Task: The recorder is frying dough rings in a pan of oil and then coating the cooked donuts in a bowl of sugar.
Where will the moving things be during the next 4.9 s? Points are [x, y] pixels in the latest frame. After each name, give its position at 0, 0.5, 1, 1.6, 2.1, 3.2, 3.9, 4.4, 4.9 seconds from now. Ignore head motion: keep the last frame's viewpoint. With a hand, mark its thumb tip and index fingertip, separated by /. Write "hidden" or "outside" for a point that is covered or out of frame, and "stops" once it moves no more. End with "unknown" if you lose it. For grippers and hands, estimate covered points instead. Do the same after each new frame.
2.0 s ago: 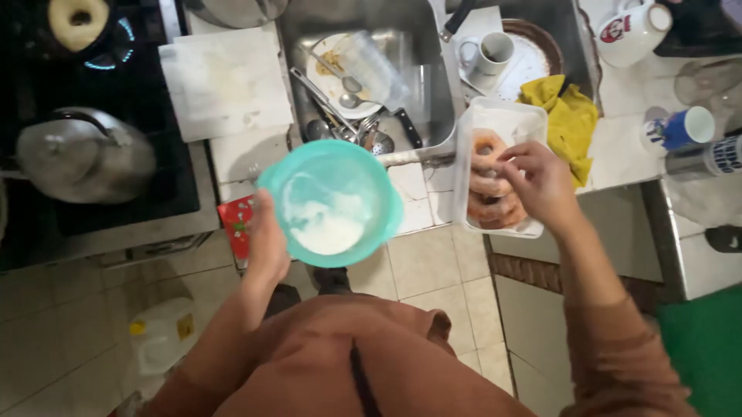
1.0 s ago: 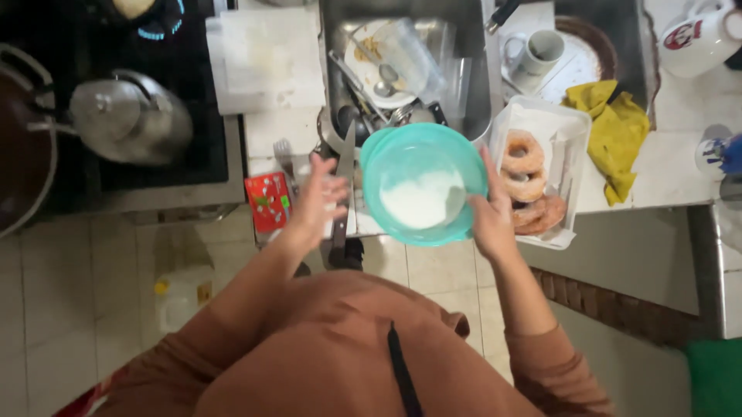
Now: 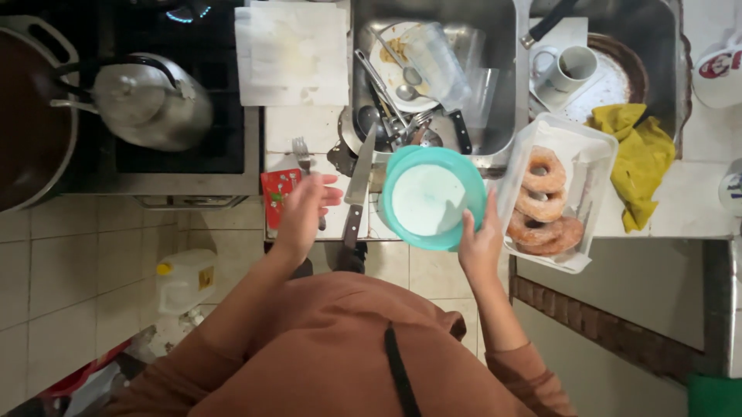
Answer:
teal plastic bowl of sugar: [434, 198] [427, 178] stops
dark-handled metal fork: [306, 169] [305, 169] [304, 169] [295, 30] outside outside [302, 59] [329, 150] [305, 140]
left hand: [316, 181]/[335, 181] [289, 197]/[289, 110] [1, 36]/outside outside outside outside outside outside outside
right hand: [466, 214]/[494, 187] [316, 180]/[336, 134] [306, 186]/[324, 184] [307, 37]/[314, 47] outside outside [303, 82]/[316, 79] [330, 173]/[337, 163] [298, 159]/[302, 163]

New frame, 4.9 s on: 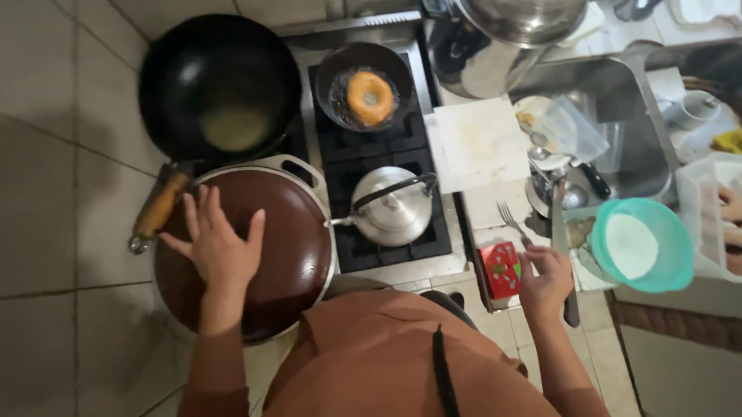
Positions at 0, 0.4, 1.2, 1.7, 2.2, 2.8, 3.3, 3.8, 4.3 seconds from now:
left hand: [259, 214]/[210, 189] [261, 216]/[212, 191] [255, 214]/[229, 197] [255, 214]/[242, 196] [256, 218]/[257, 206] stops
right hand: [521, 254]/[528, 257] [493, 256]/[502, 277] [477, 265]/[488, 281] stops

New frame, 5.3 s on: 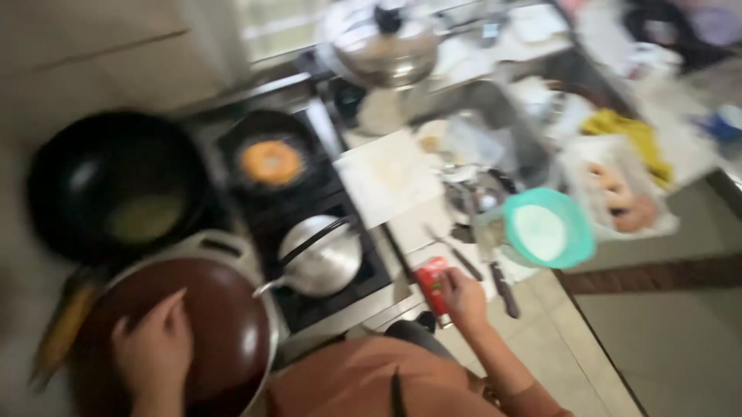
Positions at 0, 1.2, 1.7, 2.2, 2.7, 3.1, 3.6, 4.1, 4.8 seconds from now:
left hand: [181, 302]/[182, 290] [133, 291]/[123, 303] [173, 292]/[160, 330] [174, 291]/[163, 330] [176, 293]/[164, 332] stops
right hand: [441, 275]/[445, 277] [417, 291]/[425, 298] [418, 290]/[434, 294] [419, 288]/[436, 296] stops

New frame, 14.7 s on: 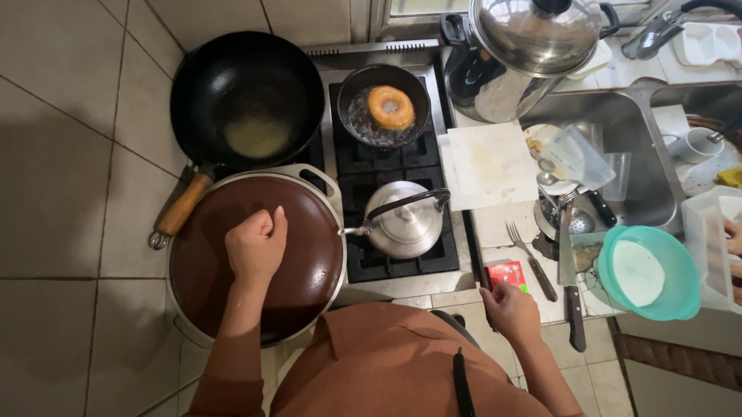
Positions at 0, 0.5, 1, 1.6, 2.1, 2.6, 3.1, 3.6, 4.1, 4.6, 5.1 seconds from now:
dark-handled metal fork: [530, 258] [530, 258] [530, 258] [530, 258] [530, 258] [530, 258] [530, 258] [530, 258] [532, 253] [567, 167] [416, 95]
right hand: [482, 289]/[494, 306] [482, 291]/[497, 305] [482, 290]/[497, 308] [484, 291]/[497, 307] [484, 291]/[499, 306] [484, 293]/[500, 306] [483, 292]/[497, 309] [483, 293]/[498, 309] [540, 271]/[552, 265] [585, 180]/[589, 176] [430, 87]/[439, 75]

